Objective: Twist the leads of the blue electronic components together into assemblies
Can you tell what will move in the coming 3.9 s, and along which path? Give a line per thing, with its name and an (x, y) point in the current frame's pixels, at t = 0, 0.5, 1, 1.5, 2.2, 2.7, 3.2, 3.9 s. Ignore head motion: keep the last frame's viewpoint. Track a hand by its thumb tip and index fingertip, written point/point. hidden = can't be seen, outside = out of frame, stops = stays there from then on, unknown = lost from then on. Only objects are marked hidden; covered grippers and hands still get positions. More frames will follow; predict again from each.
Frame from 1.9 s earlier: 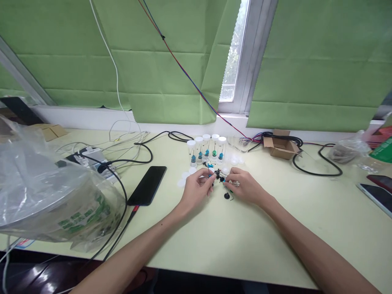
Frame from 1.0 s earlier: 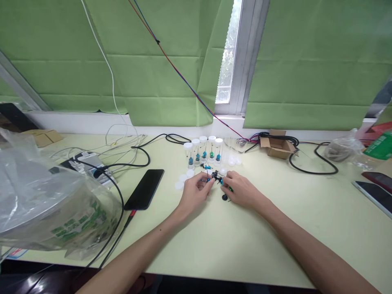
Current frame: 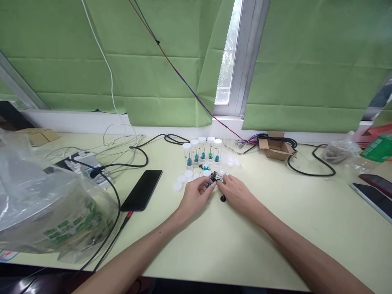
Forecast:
right hand: (227, 188)/(222, 189) (227, 187)/(223, 189) (225, 188)/(221, 188) (225, 188)/(221, 188) (220, 181)/(221, 185) (217, 183)/(220, 192) stops

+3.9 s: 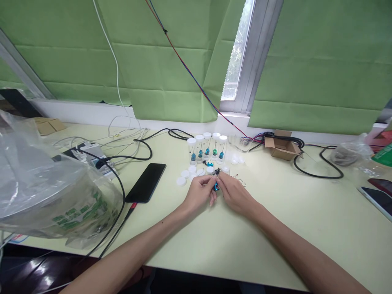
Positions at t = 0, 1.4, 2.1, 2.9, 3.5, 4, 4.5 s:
right hand: (219, 180)/(222, 189) (219, 180)/(221, 188) (224, 179)/(230, 187) (225, 179)/(229, 187) (228, 176)/(226, 179) (225, 184)/(228, 188) (225, 186)/(228, 189)

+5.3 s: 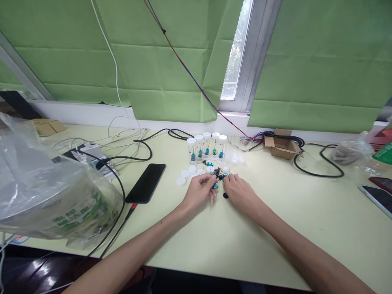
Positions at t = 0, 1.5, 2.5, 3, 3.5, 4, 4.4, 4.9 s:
right hand: (231, 185)/(227, 186) (229, 179)/(227, 182) (224, 176)/(219, 179) (224, 176)/(216, 177) (219, 180)/(216, 185) (217, 182)/(217, 187) (219, 183)/(218, 189) (222, 185)/(218, 189)

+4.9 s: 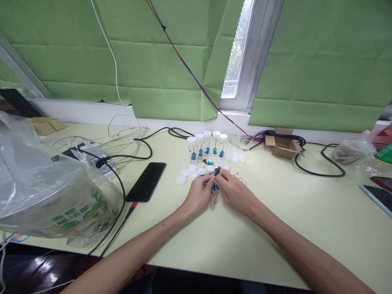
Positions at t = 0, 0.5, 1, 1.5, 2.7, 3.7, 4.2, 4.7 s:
left hand: (218, 177)/(218, 189) (217, 177)/(218, 190) (217, 177)/(217, 190) (218, 177)/(216, 189) (220, 175)/(220, 186) (219, 175)/(220, 184) (216, 175)/(220, 181) (216, 173)/(221, 180)
right hand: (222, 184)/(219, 188) (224, 185)/(219, 190) (224, 185)/(220, 189) (221, 182)/(219, 188) (223, 179)/(220, 185) (224, 177)/(215, 175) (227, 173)/(222, 174) (226, 172)/(223, 178)

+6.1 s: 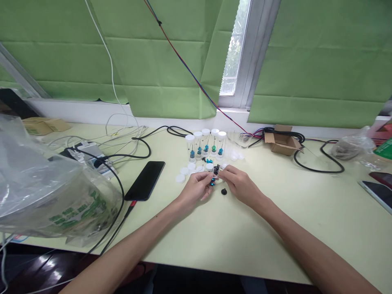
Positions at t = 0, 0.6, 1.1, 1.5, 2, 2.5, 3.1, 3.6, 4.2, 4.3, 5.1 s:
blue electronic component with wire leads: (212, 183) (212, 181) (212, 181) (212, 181) (211, 181) (211, 179) (211, 175) stops
left hand: (216, 172)/(219, 182) (215, 172)/(217, 179) (215, 172)/(217, 179) (215, 171)/(216, 180) (215, 171)/(216, 179) (212, 172)/(214, 179) (214, 174)/(218, 173) (215, 176)/(217, 173) (217, 176)/(218, 174) stops

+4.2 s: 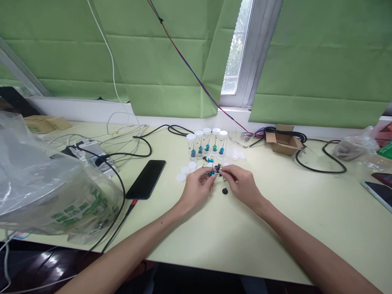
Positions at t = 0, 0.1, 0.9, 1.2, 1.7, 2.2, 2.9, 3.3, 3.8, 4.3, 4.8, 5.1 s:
right hand: (224, 172)/(221, 175) (224, 172)/(221, 175) (221, 173)/(222, 174) (221, 172)/(224, 174) (222, 170)/(224, 173) (221, 172)/(221, 168) (224, 171)/(222, 173) (224, 169)/(223, 173) (223, 172)/(222, 164) (226, 170)/(221, 169) (225, 171)/(222, 171) (225, 170)/(225, 176)

